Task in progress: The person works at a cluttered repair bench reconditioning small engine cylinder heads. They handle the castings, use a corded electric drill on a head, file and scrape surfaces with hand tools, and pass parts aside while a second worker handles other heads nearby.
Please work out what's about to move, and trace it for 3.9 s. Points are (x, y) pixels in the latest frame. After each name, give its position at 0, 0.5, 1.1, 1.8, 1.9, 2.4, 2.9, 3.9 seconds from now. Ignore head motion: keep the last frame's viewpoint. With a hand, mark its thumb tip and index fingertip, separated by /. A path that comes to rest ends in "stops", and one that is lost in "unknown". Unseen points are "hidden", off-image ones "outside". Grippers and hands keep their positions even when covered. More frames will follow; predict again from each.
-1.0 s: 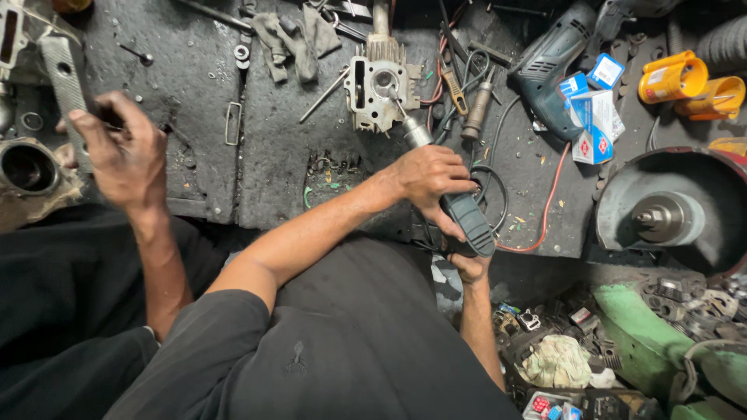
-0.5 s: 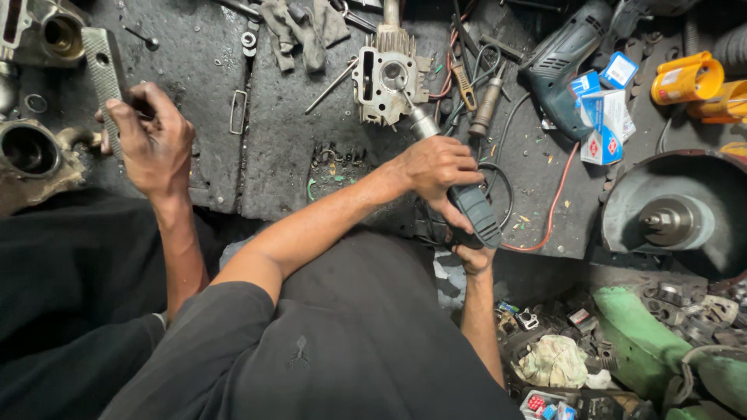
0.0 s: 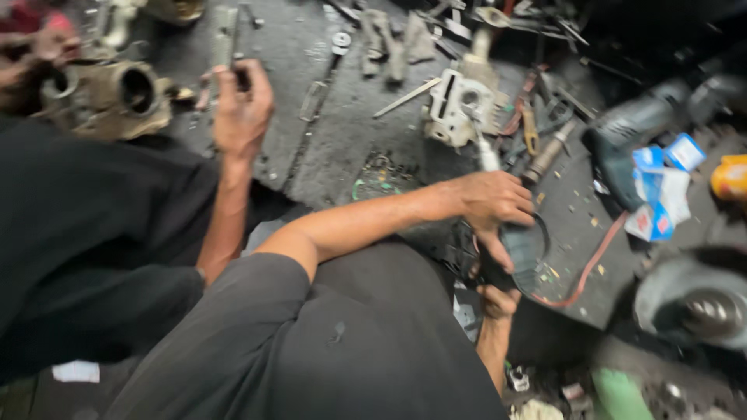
grey-green corded drill with grinding bit: (512, 222) (537, 244) (524, 232) (521, 223) (516, 232) (507, 220) (505, 241) (541, 215)
left hand: (510, 263)/(525, 222) (448, 95)/(433, 64) (455, 73)/(467, 48) (499, 194)/(514, 182) (513, 228)/(530, 217) (519, 262)/(511, 236) (519, 250)/(504, 241) (363, 248)/(360, 241)
right hand: (486, 293)/(486, 260) (491, 307)/(493, 287) (490, 301)/(491, 283) (491, 279)/(492, 263) (490, 278)/(491, 263) (478, 258)/(481, 244) (475, 296)/(476, 281) (522, 265)/(576, 242)

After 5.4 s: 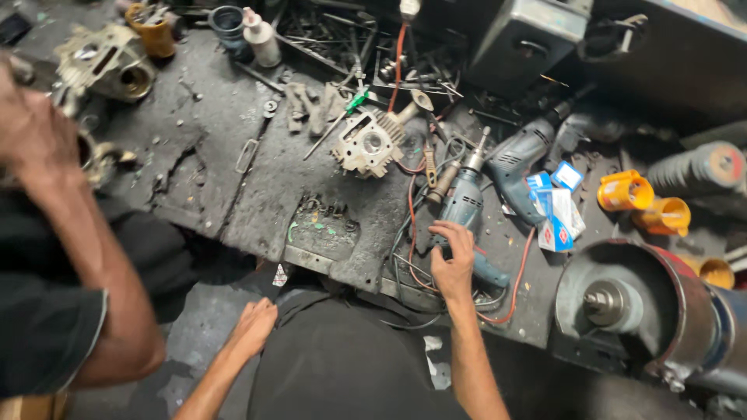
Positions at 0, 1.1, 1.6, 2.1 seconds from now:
grey-green corded drill with grinding bit: (462, 208) (434, 242) stops
left hand: (274, 320)/(279, 315) outside/(196, 414) outside outside
right hand: (438, 247)/(433, 229) (316, 376)/(337, 353) (285, 397)/(294, 367) (255, 418)/(257, 391)

